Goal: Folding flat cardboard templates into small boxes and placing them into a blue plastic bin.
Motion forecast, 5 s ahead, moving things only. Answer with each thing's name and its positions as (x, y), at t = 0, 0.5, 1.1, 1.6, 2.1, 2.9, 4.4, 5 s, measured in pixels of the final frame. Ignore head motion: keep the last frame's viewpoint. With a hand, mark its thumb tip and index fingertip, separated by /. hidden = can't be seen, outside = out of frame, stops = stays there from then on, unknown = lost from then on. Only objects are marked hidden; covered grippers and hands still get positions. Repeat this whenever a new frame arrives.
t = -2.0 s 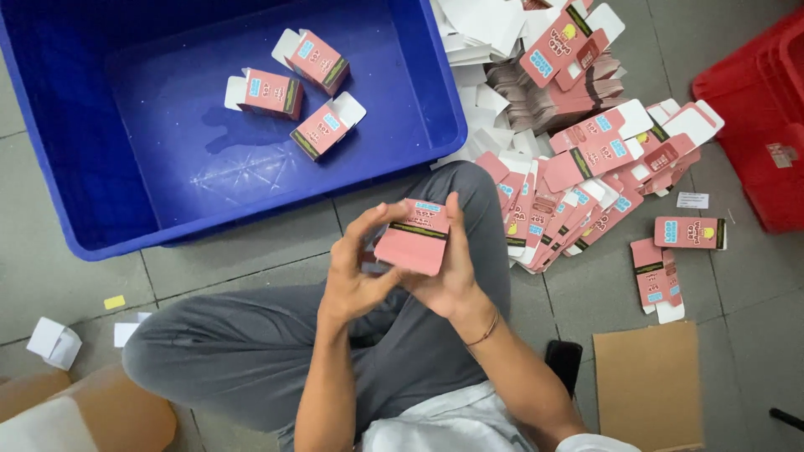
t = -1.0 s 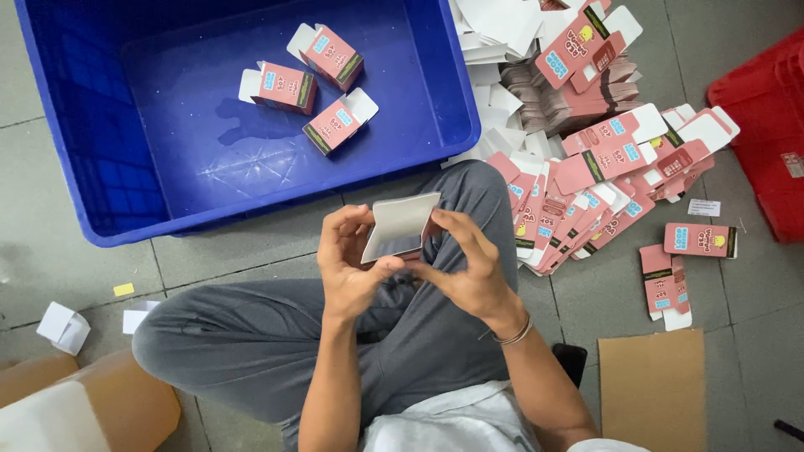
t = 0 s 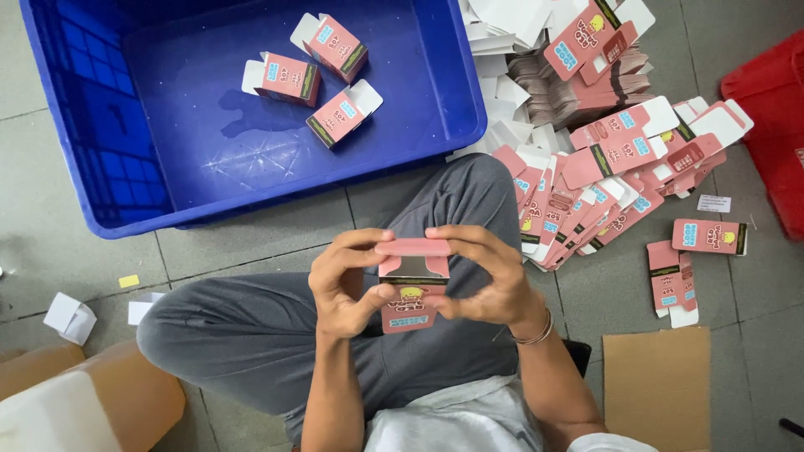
pink printed cardboard box: (411, 282) (415, 291) (416, 294) (412, 289) (416, 289) (424, 295) (411, 269) (411, 272)
left hand: (396, 288)/(388, 256) (397, 292)/(400, 265) (397, 263)/(399, 253) (391, 256)/(398, 253) (404, 274)/(410, 251) (400, 283)/(401, 251) (409, 302)/(400, 255) (409, 305)/(402, 257)
right hand: (426, 305)/(438, 247) (431, 304)/(440, 266) (423, 299)/(423, 250) (422, 301)/(421, 251) (426, 294)/(436, 252) (424, 280)/(425, 248) (495, 110)/(508, 95) (542, 80)/(546, 73)

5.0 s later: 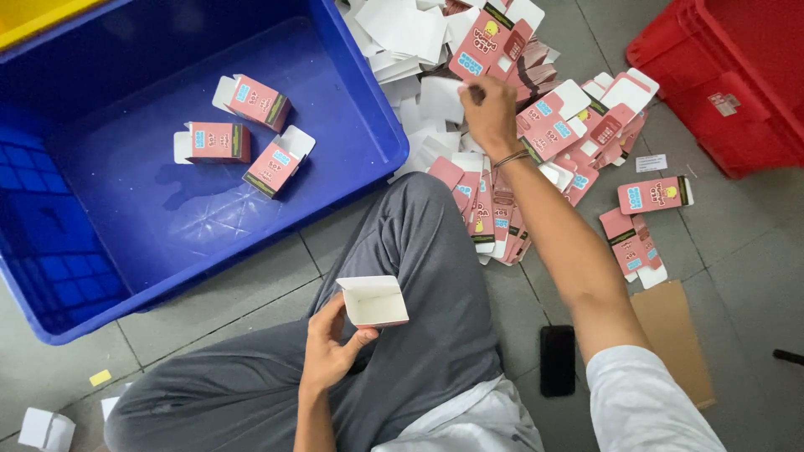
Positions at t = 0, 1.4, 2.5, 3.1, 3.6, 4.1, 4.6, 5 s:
pink printed cardboard box: (374, 304) (445, 277) (448, 249) (445, 271) (407, 269) (401, 286) (388, 296) (390, 295)
white folded card insert: (442, 99) (409, 267) (396, 353) (348, 340) (362, 340) (363, 315) (359, 325) (370, 325)
left hand: (381, 336)/(366, 290) (385, 259)/(389, 251) (398, 345)/(393, 323) (340, 333)/(333, 320) (383, 418)/(330, 319) (372, 344)/(353, 287) (362, 350)/(366, 295) (383, 343)/(367, 305)
right hand: (463, 92)/(464, 85) (427, 261)/(422, 229) (467, 279)/(490, 247) (434, 303)/(456, 260) (403, 307)/(423, 246) (403, 321)/(417, 268) (389, 321)/(398, 277) (383, 324)/(398, 278)

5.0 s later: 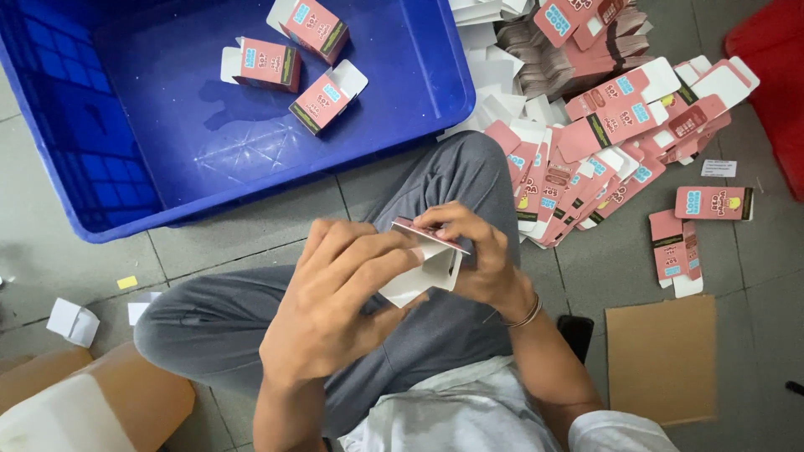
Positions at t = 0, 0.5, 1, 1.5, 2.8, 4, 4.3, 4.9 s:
pink printed cardboard box: (431, 251) (434, 252) (434, 252) (431, 253) (200, 94) stops
white folded card insert: (412, 279) (433, 280) hidden hidden hidden hidden hidden hidden
pink printed cardboard box: (619, 109) (619, 109) (619, 109) (619, 109) (619, 103) (468, 235) (465, 224) (465, 242)
left hand: (420, 300)/(416, 257) (432, 283)/(444, 254) (429, 283)/(437, 255) (434, 301)/(440, 270) (314, 197)/(301, 171) (470, 291)/(435, 209) (466, 261)/(423, 196) (431, 275)/(431, 232)
right hand: (413, 280)/(442, 235) (419, 296)/(452, 241) (417, 270)/(454, 242) (416, 279)/(443, 244) (606, 117)/(634, 129) (424, 287)/(442, 196) (434, 277)/(513, 197) (442, 285)/(465, 241)

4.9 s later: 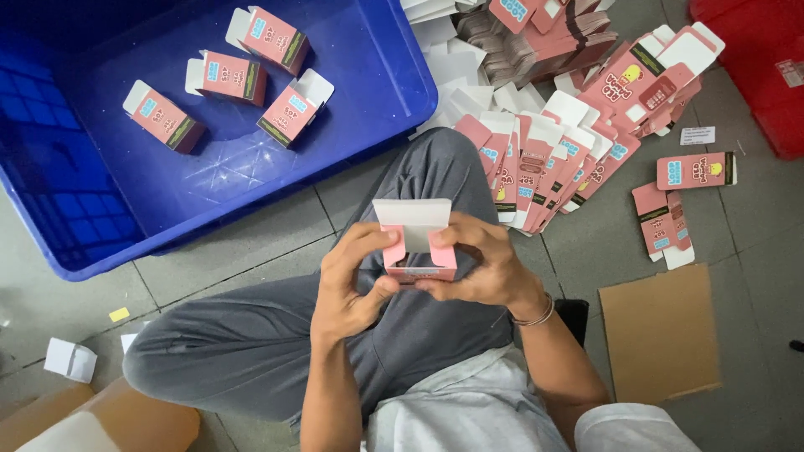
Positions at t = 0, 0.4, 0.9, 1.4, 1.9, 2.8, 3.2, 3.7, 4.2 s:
pink printed cardboard box: (417, 249) (416, 285) (408, 260) (397, 260) (396, 261) (368, 252) (323, 272) (322, 261) (345, 280)
left hand: (401, 279)/(399, 235) (384, 296)/(396, 315) (378, 278)/(410, 270) (376, 278)/(410, 256) (405, 278)/(374, 219) (409, 271)/(334, 216) (407, 270)/(324, 214) (401, 255)/(326, 232) (365, 303)/(345, 266)
right hand: (419, 285)/(436, 240) (436, 296)/(431, 310) (425, 291)/(440, 268) (427, 287)/(445, 249) (427, 287)/(445, 222) (413, 241)/(421, 213) (422, 251)/(450, 187) (378, 276)/(376, 261) (389, 303)/(412, 218)

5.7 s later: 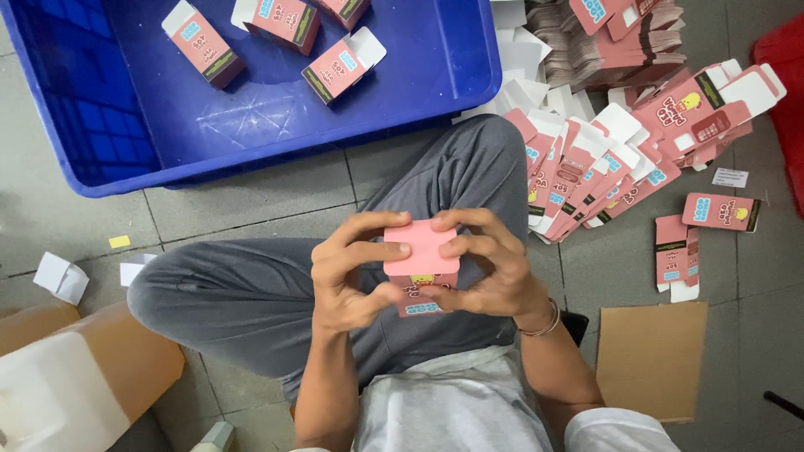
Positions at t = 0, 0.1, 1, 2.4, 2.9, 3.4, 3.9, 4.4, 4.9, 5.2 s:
pink printed cardboard box: (421, 262) (421, 262) (417, 254) (428, 244) (437, 271) (432, 269) (429, 272) (426, 274) stops
left hand: (406, 299)/(411, 250) (412, 286)/(409, 249) (401, 236)/(399, 227) (430, 251)/(418, 229) (431, 264)/(436, 238) (423, 244)/(428, 233) (427, 240)/(431, 234) (434, 250)/(430, 246) (442, 274)/(438, 260) (446, 295)/(435, 270)
right hand: (423, 287)/(444, 250) (422, 288)/(442, 248) (423, 280)/(435, 224) (424, 283)/(450, 226) (431, 289)/(461, 240) (425, 275)/(436, 227) (420, 278)/(423, 214) (425, 283)/(419, 222) (428, 301)/(437, 247) (437, 314)/(440, 264)

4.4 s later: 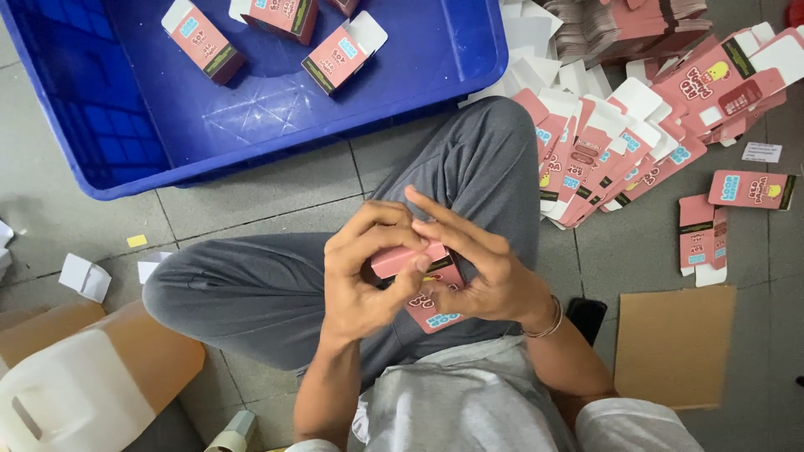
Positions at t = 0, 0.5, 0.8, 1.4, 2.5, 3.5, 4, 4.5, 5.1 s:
pink printed cardboard box: (421, 277) (422, 279) (419, 281) (424, 272) (426, 265) (420, 260) (419, 272) (434, 269) (425, 264)
left hand: (428, 254)/(424, 249) (437, 277)/(433, 263) (442, 298)/(430, 273) (419, 288)/(400, 253) (413, 271)/(400, 254) (430, 275)/(401, 213) (427, 277)/(417, 223) (432, 278)/(420, 224) (402, 268)/(416, 253)
right hand: (421, 286)/(413, 223) (423, 305)/(433, 249) (433, 318)/(436, 266) (423, 282)/(431, 246) (415, 261)/(406, 246) (413, 260)/(423, 218) (412, 263)/(406, 234) (427, 278)/(432, 190) (416, 298)/(420, 232)

